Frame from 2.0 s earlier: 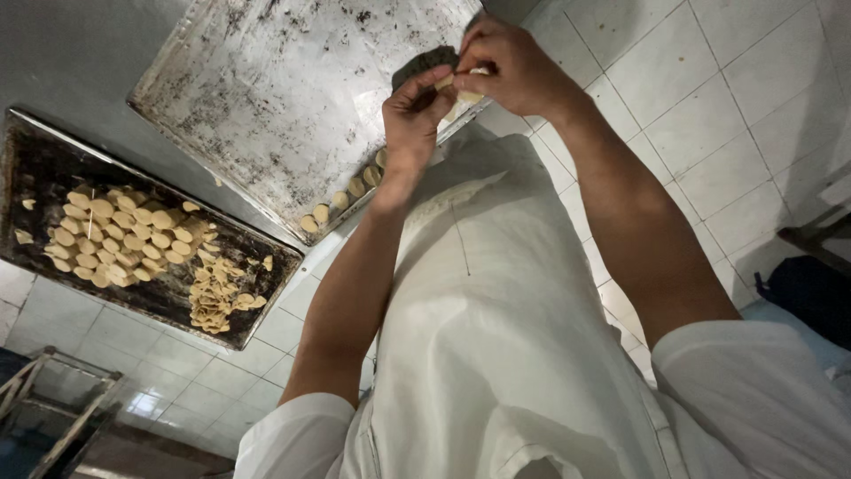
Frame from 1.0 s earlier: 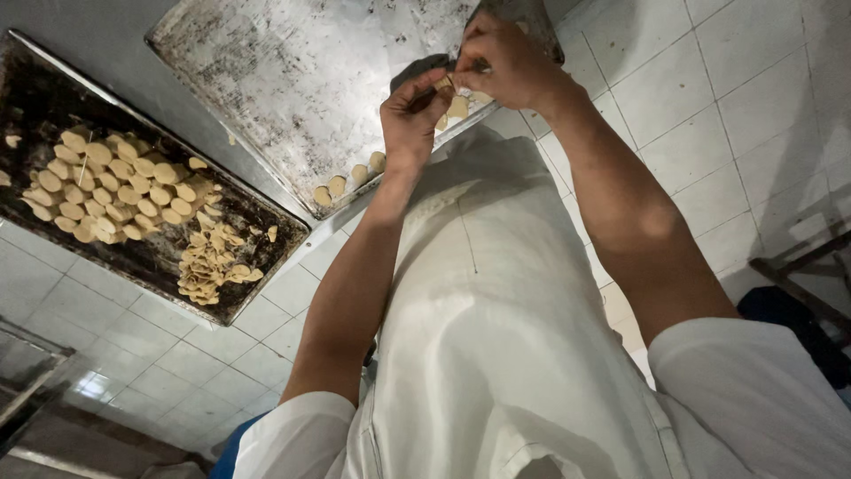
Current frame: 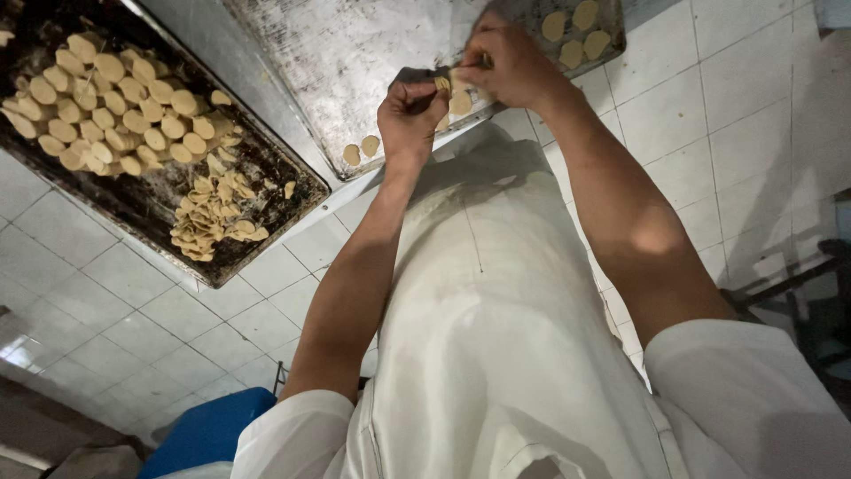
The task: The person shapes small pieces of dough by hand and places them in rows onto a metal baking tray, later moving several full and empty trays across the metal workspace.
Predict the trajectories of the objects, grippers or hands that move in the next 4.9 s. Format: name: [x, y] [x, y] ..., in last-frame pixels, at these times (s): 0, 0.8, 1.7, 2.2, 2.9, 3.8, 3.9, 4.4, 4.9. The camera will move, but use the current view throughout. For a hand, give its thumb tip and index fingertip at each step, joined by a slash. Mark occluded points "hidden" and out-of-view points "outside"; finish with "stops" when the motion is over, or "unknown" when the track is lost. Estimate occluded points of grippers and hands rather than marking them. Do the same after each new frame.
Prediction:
small stack of dough slices: [441, 85] [423, 81] [426, 82] [392, 91] hidden hidden hidden hidden hidden
short stack of dough slices: hidden hidden hidden hidden hidden [358, 125] [355, 125] [352, 108] [359, 97]
left hand: [443, 93]/[433, 90] [430, 89]/[423, 93] [427, 90]/[427, 88] [398, 108]/[390, 101] [248, 141]/[198, 136] [371, 129]/[357, 107] [368, 130]/[353, 108] [363, 116]/[351, 92] [367, 103]/[361, 82]
right hand: [456, 78]/[470, 65] [454, 76]/[466, 64] [459, 64]/[468, 55] [432, 76]/[437, 69] [428, 64]/[438, 58] [369, 122]/[377, 116] [372, 114]/[381, 108] [371, 104]/[378, 100] [379, 96]/[388, 92]

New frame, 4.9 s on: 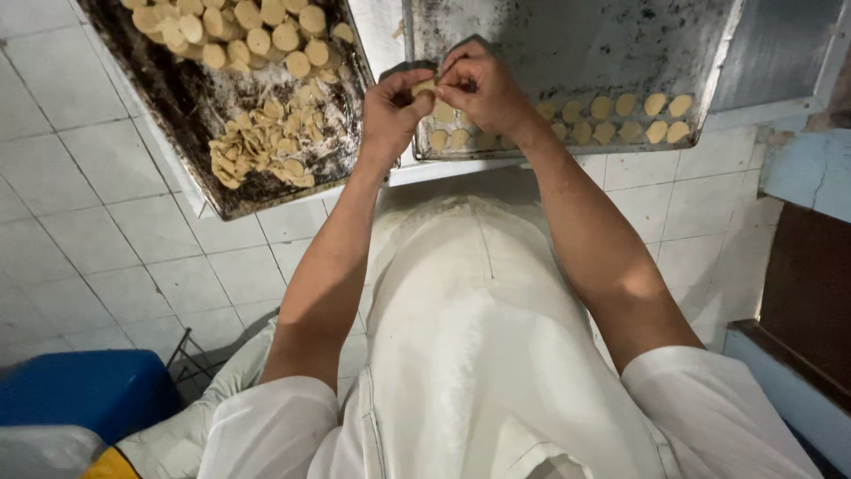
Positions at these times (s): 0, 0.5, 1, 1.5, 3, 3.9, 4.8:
short stack of dough slices: [424, 88] [436, 84] [451, 90] [455, 92] [498, 89] [521, 82] [553, 85]
left hand: [430, 96]/[431, 75] [443, 96]/[442, 76] [456, 100]/[457, 81] [457, 94]/[461, 78] [500, 98]/[506, 75] [514, 98]/[511, 91] [547, 95]/[550, 89]
right hand: [444, 96]/[452, 96] [473, 94]/[488, 90] [477, 89]/[492, 86] [471, 94]/[476, 94] [516, 99]/[534, 96] [538, 92]/[556, 98] [560, 87]/[574, 93]

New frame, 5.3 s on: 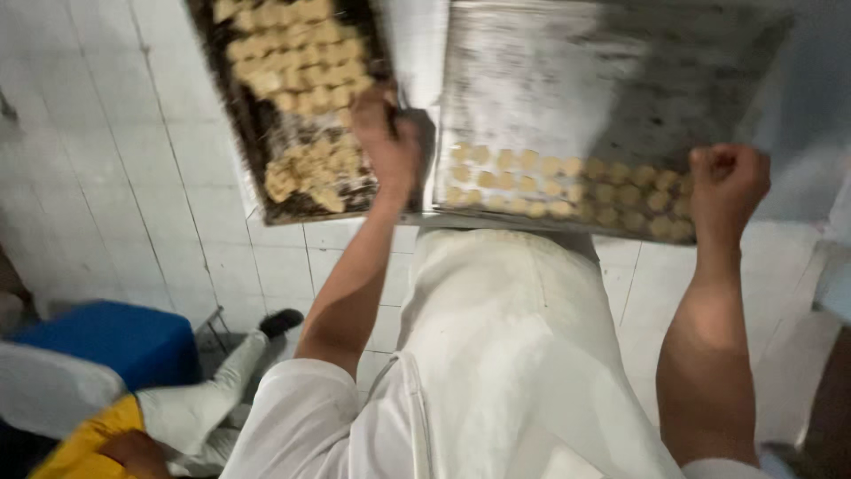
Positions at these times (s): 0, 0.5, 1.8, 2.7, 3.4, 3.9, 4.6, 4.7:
long stack of dough slices: hidden hidden [370, 119] [413, 124] [418, 135] [469, 142] [509, 146] [509, 149]
left hand: [397, 119]/[395, 101] [351, 125]/[342, 122] [371, 120]/[367, 106] [432, 129]/[424, 102] [436, 142]/[430, 118] [482, 148]/[483, 128] [521, 160]/[524, 139] [521, 160]/[524, 139]
right hand: [699, 163]/[712, 167] [585, 125]/[598, 115] [538, 123]/[546, 111] [460, 136]/[462, 135] [463, 160]/[459, 137] [528, 143]/[536, 144] [536, 152]/[548, 153] [542, 151]/[558, 151]

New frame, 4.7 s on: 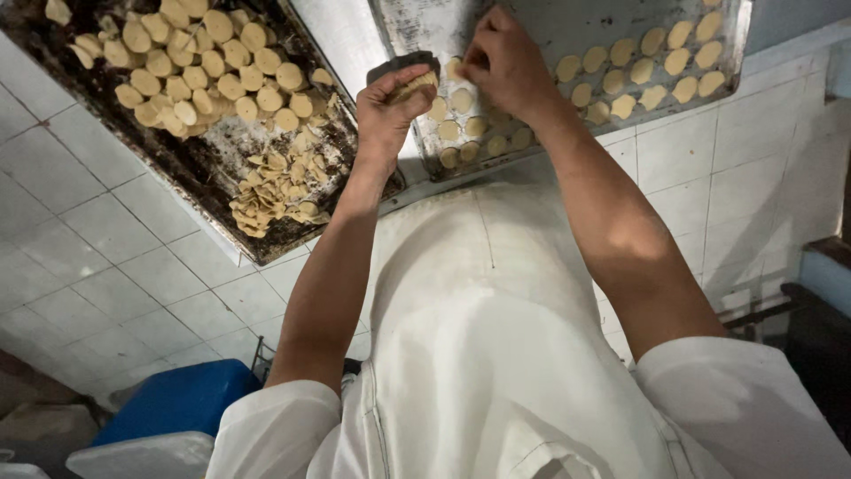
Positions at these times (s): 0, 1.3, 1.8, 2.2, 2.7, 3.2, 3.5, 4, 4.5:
long stack of dough slices: [415, 87] [418, 89] [418, 103] [423, 95] [434, 84] [438, 85] [448, 80] [466, 76] [476, 70]
left hand: [432, 94]/[427, 69] [440, 94]/[436, 72] [431, 109]/[427, 85] [440, 104]/[436, 76] [448, 90]/[443, 68] [453, 94]/[449, 73] [460, 89]/[457, 67] [478, 83]/[479, 62] [486, 72]/[487, 53]
right hand: [452, 73]/[470, 67] [447, 77]/[455, 80] [454, 83]/[463, 68] [496, 55]/[505, 52] [469, 81]/[484, 69] [471, 81]/[491, 74] [494, 70]/[510, 65] [503, 64]/[517, 62] [527, 61]/[545, 60]

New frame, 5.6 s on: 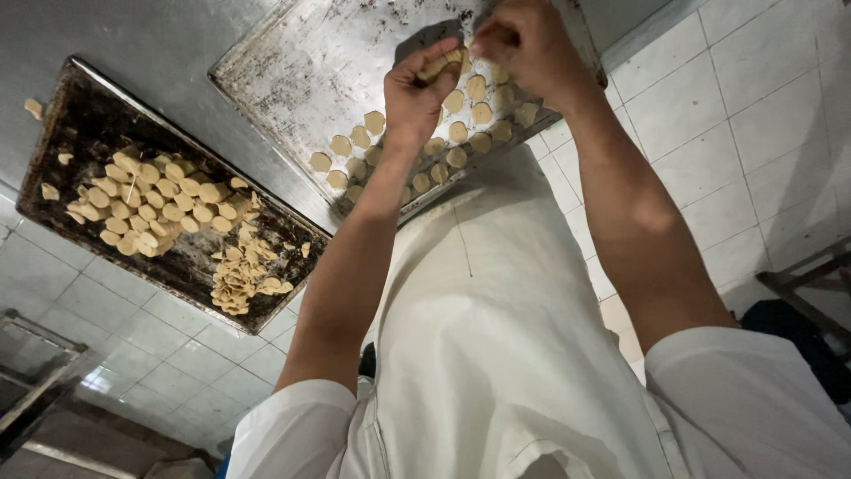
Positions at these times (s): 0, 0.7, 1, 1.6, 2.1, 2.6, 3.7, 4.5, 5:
long stack of dough slices: [441, 64] [446, 64] [432, 70] [312, 129] [312, 120] [337, 114] [359, 94] [362, 95] [384, 73]
left hand: [458, 66]/[454, 42] [460, 74]/[460, 50] [450, 73]/[441, 43] [324, 135]/[321, 139] [316, 120]/[317, 117] [344, 111]/[345, 104] [372, 100]/[360, 77] [370, 100]/[363, 80] [397, 79]/[385, 53]
right hand: [477, 48]/[484, 41] [513, 22]/[522, 15] [507, 21]/[517, 9] [350, 85]/[362, 81] [324, 107]/[331, 100] [367, 81]/[383, 68] [378, 93]/[385, 76] [383, 86]/[388, 70] [403, 75]/[411, 63]

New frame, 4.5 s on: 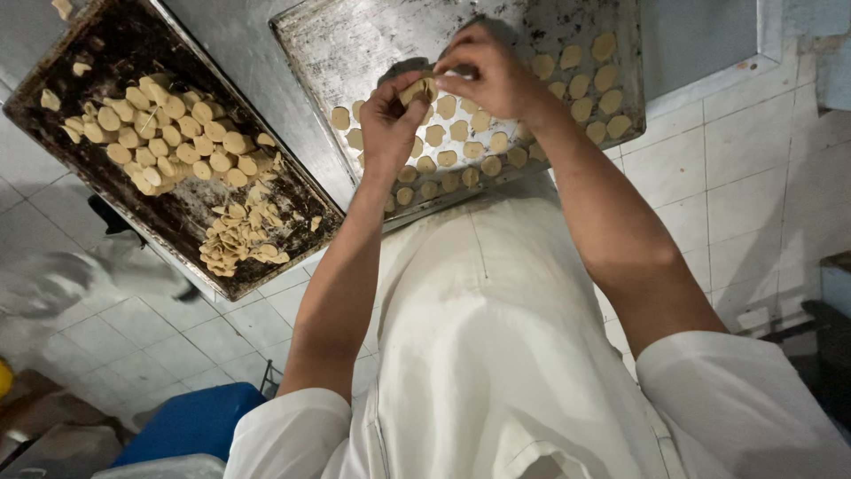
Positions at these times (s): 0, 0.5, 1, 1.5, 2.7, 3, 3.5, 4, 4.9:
long stack of dough slices: [418, 90] [443, 75] [466, 61] [493, 54] [542, 31] [564, 32] [583, 30] [552, 33] [513, 33]
left hand: [424, 97]/[420, 77] [454, 83]/[446, 57] [475, 69]/[471, 47] [498, 65]/[497, 43] [549, 44]/[553, 16] [567, 39]/[571, 9] [587, 56]/[593, 19] [554, 45]/[554, 19] [520, 47]/[520, 16]
right hand: [441, 86]/[449, 72] [463, 80]/[472, 71] [488, 57]/[497, 49] [512, 58]/[524, 49] [586, 31]/[602, 22] [586, 38]/[598, 33] outside [568, 27]/[580, 13] [546, 21]/[561, 13]

